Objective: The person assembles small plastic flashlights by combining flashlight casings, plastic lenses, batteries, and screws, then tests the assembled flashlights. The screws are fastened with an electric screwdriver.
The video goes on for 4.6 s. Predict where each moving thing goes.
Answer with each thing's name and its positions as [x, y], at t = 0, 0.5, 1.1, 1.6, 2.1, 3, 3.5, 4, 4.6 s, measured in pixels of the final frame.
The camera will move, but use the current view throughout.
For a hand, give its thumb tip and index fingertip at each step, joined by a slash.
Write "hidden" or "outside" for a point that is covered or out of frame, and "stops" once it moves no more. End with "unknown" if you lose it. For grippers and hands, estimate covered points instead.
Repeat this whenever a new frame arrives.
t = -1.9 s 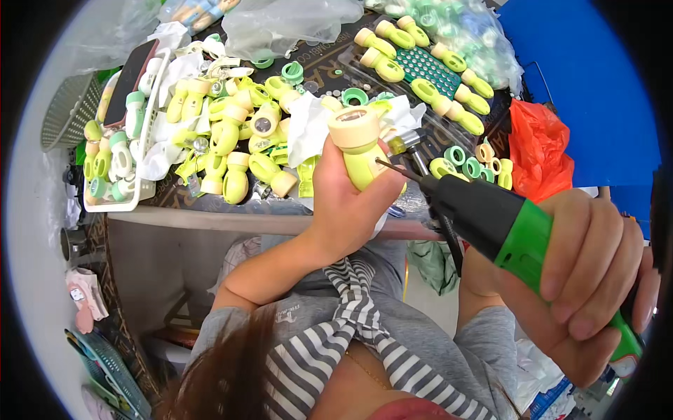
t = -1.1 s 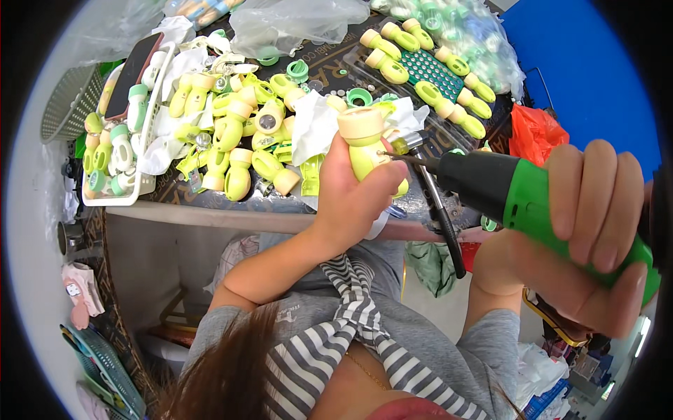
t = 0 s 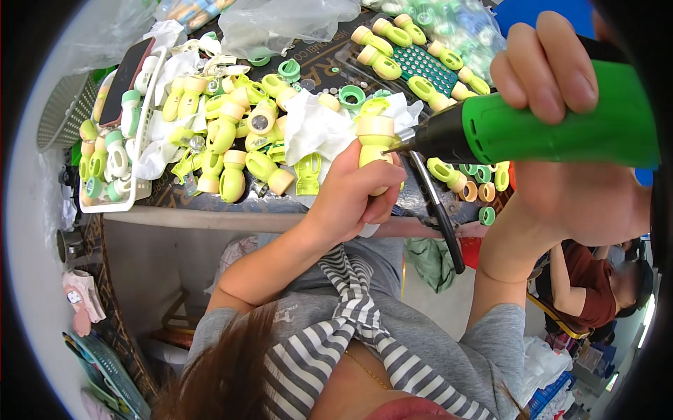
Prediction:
green electric screwdriver: [536, 126] [533, 116] [514, 185] [516, 215] [504, 214] [581, 221] [584, 223] [588, 211] [588, 205]
lime and peach flashlight: [376, 145] [378, 148] [376, 154] [379, 167] [378, 168] [380, 158] [383, 148] [373, 149] [386, 157]
left hand: [400, 172]/[392, 165] [397, 171]/[390, 176] [402, 178]/[389, 159] [406, 187]/[396, 166] [400, 190]/[392, 169] [375, 159]/[400, 160] [365, 131]/[407, 148] [359, 133]/[399, 153] [384, 173]/[410, 156]
right hand: [634, 208]/[639, 142] [623, 186]/[625, 128] [614, 253]/[631, 180] [595, 287]/[616, 233] [567, 300]/[618, 225] [606, 225]/[606, 179] [593, 214]/[593, 185] [588, 208]/[589, 183] [585, 204]/[583, 179]

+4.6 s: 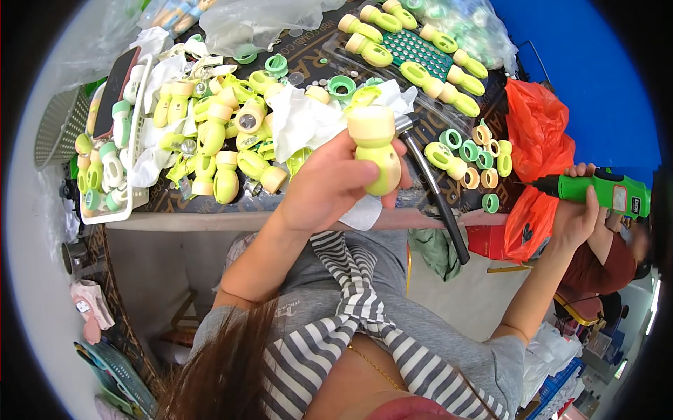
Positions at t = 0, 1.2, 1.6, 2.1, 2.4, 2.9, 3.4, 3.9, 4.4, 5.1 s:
green electric screwdriver: [594, 191] [596, 175] [595, 174] [595, 174] [596, 174] [597, 162] [588, 153] [588, 151] [587, 162] [599, 152]
lime and peach flashlight: [375, 149] [371, 169] [368, 171] [362, 161] [355, 162] [331, 177] [299, 179] [295, 176] [294, 177] [375, 170]
left hand: [374, 166]/[403, 146] [369, 199]/[385, 164] [364, 200]/[385, 157] [359, 180]/[386, 148] [336, 179]/[386, 163] [297, 183]/[358, 201] [258, 164]/[294, 217] [268, 166]/[291, 216] [276, 163]/[290, 218] [346, 156]/[386, 182]
right hand: [592, 190]/[588, 164] [586, 178]/[580, 151] [583, 176]/[578, 149] [584, 176]/[578, 150] [585, 175]/[579, 149] [583, 162]/[577, 136] [581, 153]/[574, 128] [577, 153]/[569, 126] [580, 198]/[577, 171] [513, 210]/[523, 181]

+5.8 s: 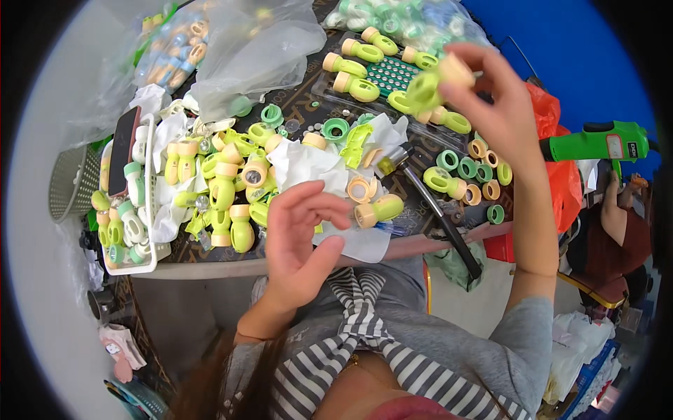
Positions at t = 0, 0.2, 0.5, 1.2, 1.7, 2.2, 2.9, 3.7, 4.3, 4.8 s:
lime and peach flashlight: [437, 84] [419, 55] [368, 47] [359, 58] stops
lime and peach flashlight: [256, 171] [256, 171] [256, 171] [256, 171] [256, 171] [256, 171] [256, 171] [258, 198] [343, 195] [361, 210]
left hand: [344, 239]/[320, 182] [340, 248]/[332, 205] [341, 250]/[341, 224] [311, 256]/[310, 244] [183, 177]/[172, 165] [200, 163]/[185, 141] [240, 196]/[231, 177] [259, 219]/[235, 200] [337, 228]/[312, 189] [336, 237]/[339, 198]
right hand: [445, 91]/[448, 58] [424, 59]/[428, 37] [381, 56]/[389, 37] [395, 67]/[392, 51] [460, 155]/[450, 125] [435, 259]/[434, 238] [362, 253]/[351, 233] [354, 238]/[348, 217] [346, 224]/[336, 175] [373, 231]/[333, 207]

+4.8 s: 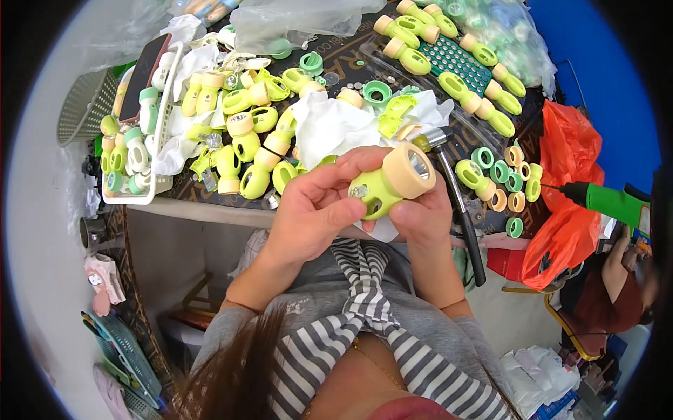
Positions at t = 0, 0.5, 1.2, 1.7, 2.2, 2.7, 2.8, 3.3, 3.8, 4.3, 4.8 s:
lime and peach flashlight: [391, 181] [400, 178] [405, 164] [403, 166] [413, 156] [416, 162] [416, 163] [436, 193] [513, 173] [508, 129] [499, 131]
lime and peach flashlight: [244, 136] [244, 136] [244, 136] [244, 136] [244, 136] [244, 136] [244, 136] [244, 136] [245, 134] [199, 146] [213, 150]
left hand: [357, 204]/[369, 161] [357, 210]/[369, 166] [352, 195]/[350, 171] unknown
right hand: [400, 207]/[360, 170] [412, 203]/[369, 158] [385, 187]/[403, 143] [381, 189]/[402, 145] [410, 168]/[395, 134] [441, 149]/[383, 138] [442, 150]/[384, 142] [470, 189]/[406, 174] [505, 198]/[509, 157] [505, 141]/[514, 120] [498, 144]/[510, 127]

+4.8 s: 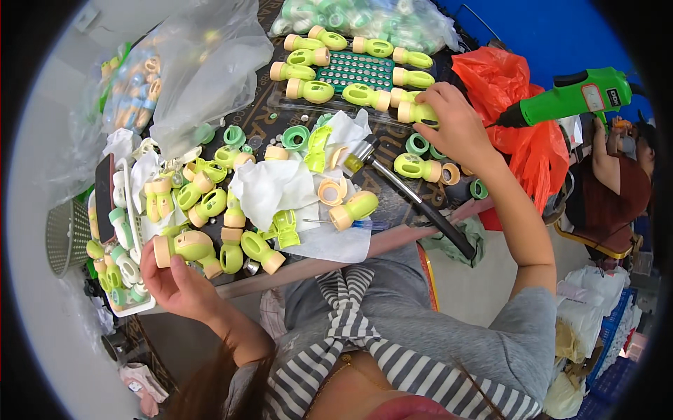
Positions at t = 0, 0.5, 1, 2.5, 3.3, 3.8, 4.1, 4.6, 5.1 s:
lime and peach flashlight: [184, 248] [192, 252] [315, 243] [351, 232] [384, 206] [373, 229] [363, 225] stops
left hand: [173, 258]/[154, 249] [179, 265]/[162, 250] [317, 256]/[291, 238] [310, 250]/[303, 201] [311, 242]/[309, 217] [343, 261]/[324, 205] [355, 251]/[336, 201] [351, 236]/[341, 201] [352, 244]/[341, 215]
right hand: [424, 125]/[427, 104] [425, 158]/[426, 136] [375, 248]/[370, 225] [378, 225]/[316, 236] [412, 188]/[353, 208] [400, 237]/[345, 227] [393, 234]/[337, 218] [384, 230]/[332, 213] [381, 236]/[337, 214]

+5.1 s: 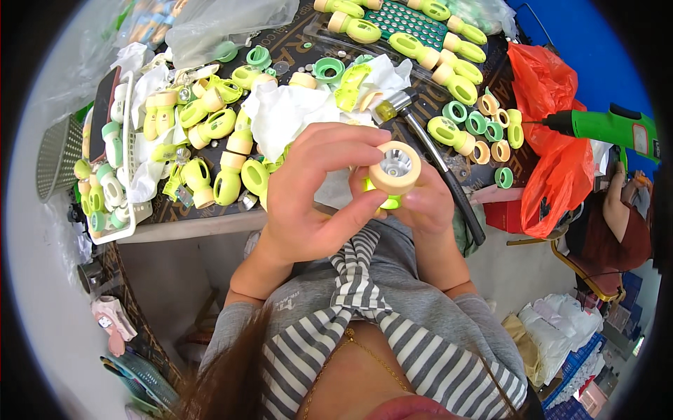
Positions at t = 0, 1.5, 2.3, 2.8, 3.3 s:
lime and peach flashlight: [392, 175] [386, 179] [381, 183] stops
left hand: [376, 192]/[375, 153] [365, 197]/[361, 157] [369, 205]/[378, 179] [369, 208]/[363, 181] [371, 207]/[361, 170]
right hand: [410, 191]/[361, 157] [379, 211]/[361, 163] [379, 216]/[359, 167] [379, 220]/[359, 171] [376, 220]/[356, 171]

